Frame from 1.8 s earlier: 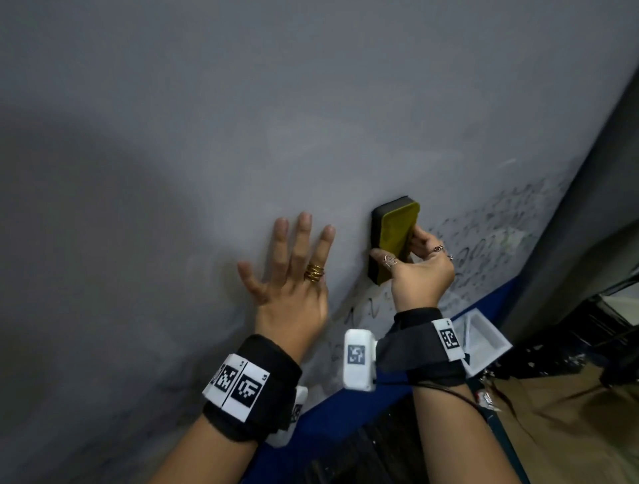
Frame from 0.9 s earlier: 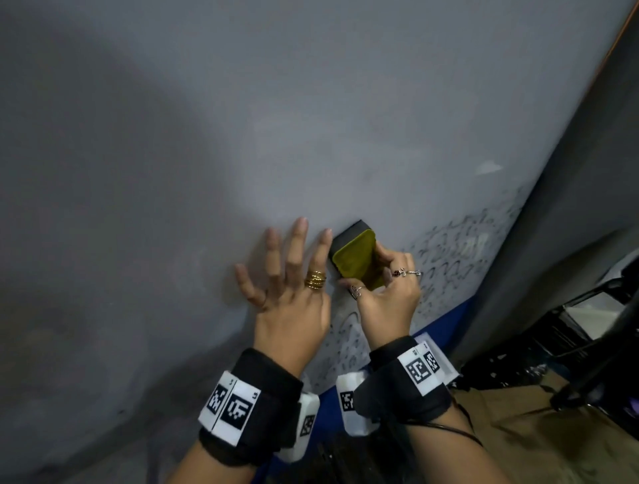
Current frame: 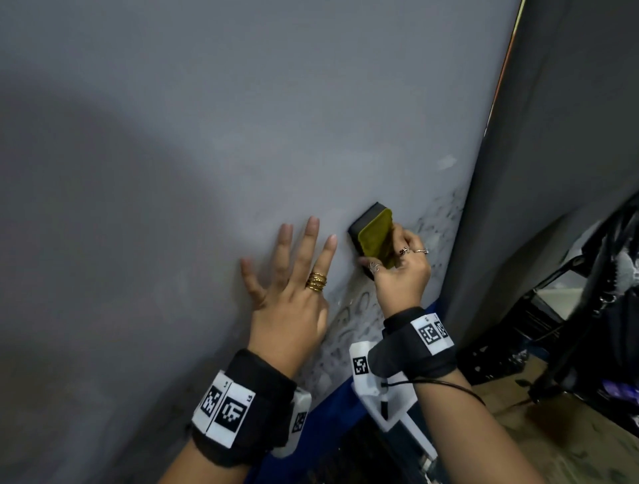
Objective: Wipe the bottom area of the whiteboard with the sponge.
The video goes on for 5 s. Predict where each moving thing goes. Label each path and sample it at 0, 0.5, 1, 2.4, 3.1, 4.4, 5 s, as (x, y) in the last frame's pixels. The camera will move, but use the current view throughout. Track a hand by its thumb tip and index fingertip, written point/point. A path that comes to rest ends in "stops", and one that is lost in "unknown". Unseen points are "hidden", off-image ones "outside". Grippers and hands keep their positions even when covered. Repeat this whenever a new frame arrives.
yellow and black sponge eraser: (374, 237) (445, 200) (436, 206) (416, 265) (349, 320) (288, 360) (285, 373)
left hand: (315, 297)/(327, 234) (385, 238)/(392, 182) (392, 234)/(391, 186) (377, 237)/(390, 183) (285, 316)/(286, 253) (155, 413)/(127, 347) outside
right hand: (362, 257)/(388, 223) (428, 212)/(459, 189) (424, 224)/(448, 198) (414, 250)/(412, 257) (349, 301)/(344, 300) (284, 341)/(293, 333) (283, 354)/(286, 361)

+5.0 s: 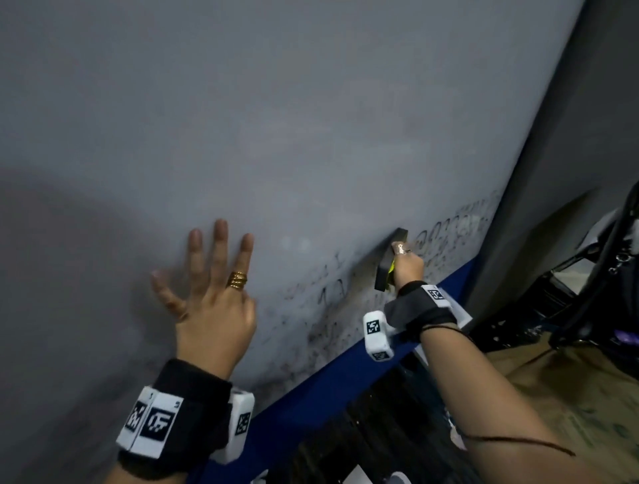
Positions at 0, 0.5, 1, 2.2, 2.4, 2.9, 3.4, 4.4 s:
yellow and black sponge eraser: (390, 259) (362, 257) (250, 354) (166, 407) (198, 395) (207, 323) (211, 315) (152, 383)
left hand: (240, 296)/(246, 233) (224, 319)/(229, 248) (188, 339)/(196, 271) (115, 360)/(114, 302) (89, 389)/(97, 326) (177, 381)/(185, 355) (224, 324)/(177, 311) (148, 395)/(171, 355)
right hand: (393, 243)/(389, 254) (366, 240)/(363, 253) (243, 334)/(240, 341) (133, 406)/(181, 356) (179, 406)/(222, 330) (203, 330)/(220, 305) (272, 261)/(264, 257) (263, 283)/(248, 238)

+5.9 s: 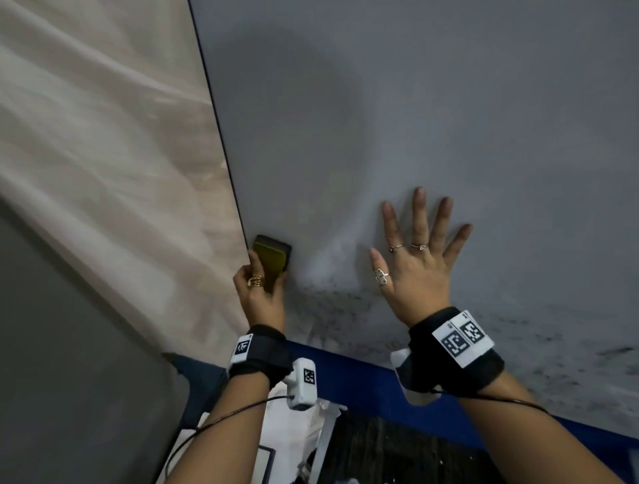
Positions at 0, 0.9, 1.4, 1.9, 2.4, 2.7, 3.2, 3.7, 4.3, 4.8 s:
yellow and black sponge eraser: (270, 261) (327, 307) (344, 303) (344, 295) (369, 303) (459, 320) (430, 314) (508, 332) (638, 369) (613, 346)
left hand: (284, 277)/(247, 249) (328, 298)/(329, 305) (346, 290)/(346, 304) (347, 285)/(344, 299) (375, 289)/(363, 298) (468, 307)/(436, 317) (441, 303)/(403, 319) (521, 322)/(477, 336) outside/(608, 363) (634, 336)/(582, 344)
right hand: (374, 244)/(391, 203) (379, 255)/(388, 210) (405, 263)/(395, 224) (433, 274)/(412, 249) (529, 280)/(490, 270) (619, 286)/(563, 280) (599, 278)/outside outside outside outside

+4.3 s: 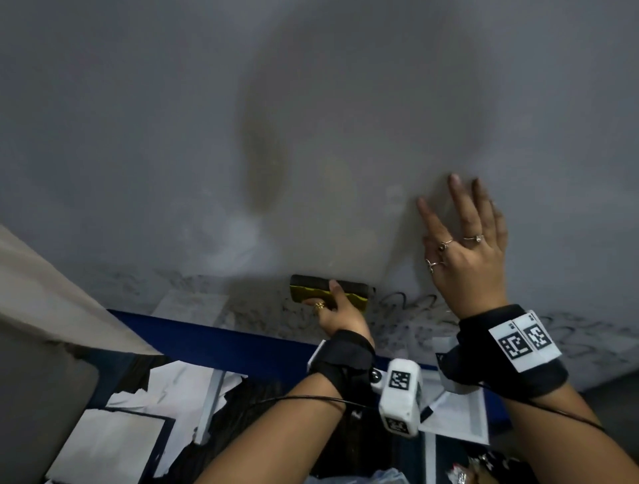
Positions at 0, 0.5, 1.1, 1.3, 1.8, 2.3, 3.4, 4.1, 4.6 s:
yellow and black sponge eraser: (329, 292) (297, 274) (341, 281) (369, 285) (361, 286) (452, 302) (495, 358) (519, 357) (553, 348)
left hand: (332, 280)/(319, 292) (297, 262)/(285, 277) (358, 277)/(320, 286) (395, 294)/(350, 278) (342, 299)/(389, 276) (445, 310)/(497, 302) (457, 357)/(499, 335) (516, 293)/(571, 249) (498, 287)/(558, 242)
right hand: (440, 229)/(427, 193) (456, 239)/(426, 195) (468, 241)/(432, 203) (485, 247)/(448, 204) (548, 261)/(538, 206) (575, 270)/(575, 218) (475, 382)/(519, 328) (532, 361)/(512, 356) (572, 334)/(548, 332)

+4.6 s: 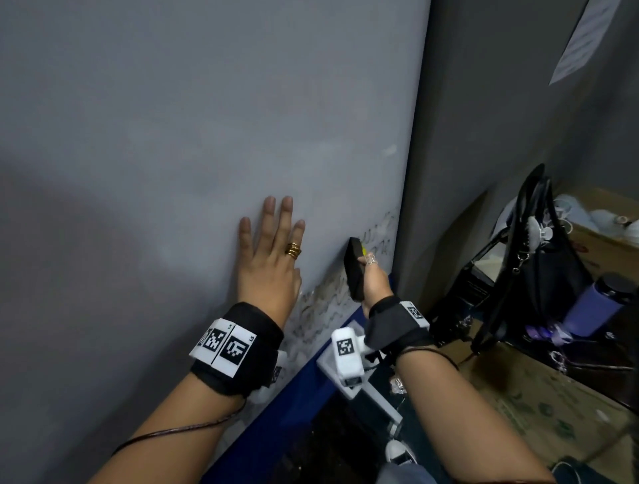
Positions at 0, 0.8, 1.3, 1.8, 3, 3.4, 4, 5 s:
yellow and black sponge eraser: (355, 268) (387, 235) (372, 250) (385, 241) (381, 245) (379, 261) (351, 287) (325, 302)
left hand: (300, 263)/(302, 211) (344, 220)/(343, 174) (344, 217)/(344, 168) (348, 220)/(344, 171) (348, 220)/(343, 173) (344, 227)/(345, 177) (281, 288)/(299, 233) (224, 332)/(219, 279)
right hand: (355, 252)/(346, 262) (384, 234)/(383, 234) (369, 252)/(370, 250) (389, 234)/(378, 239) (380, 237)/(378, 228) (376, 256)/(369, 262) (350, 284)/(346, 290) (323, 287)/(315, 300)

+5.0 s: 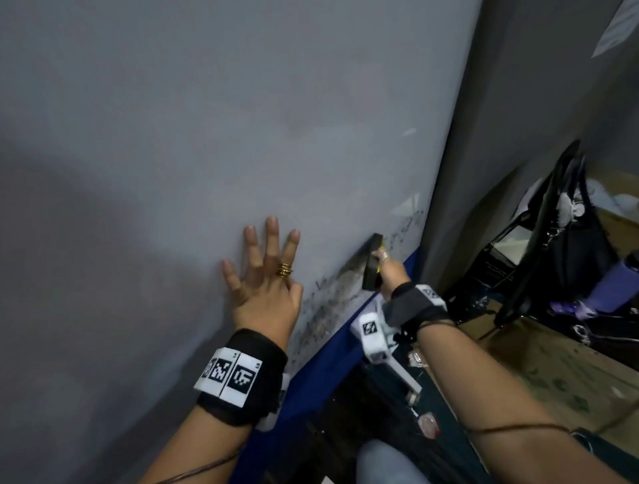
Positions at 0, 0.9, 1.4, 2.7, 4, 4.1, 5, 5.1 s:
yellow and black sponge eraser: (372, 262) (326, 312) (333, 300) (233, 416) outside outside outside outside
left hand: (292, 279)/(294, 226) (284, 286)/(293, 237) (250, 351)/(238, 297) outside/(52, 422) outside outside outside outside
right hand: (370, 248)/(362, 260) (322, 310)/(319, 313) (329, 287)/(325, 296) (229, 407)/(221, 419) outside outside (135, 478)/outside (116, 469)/outside

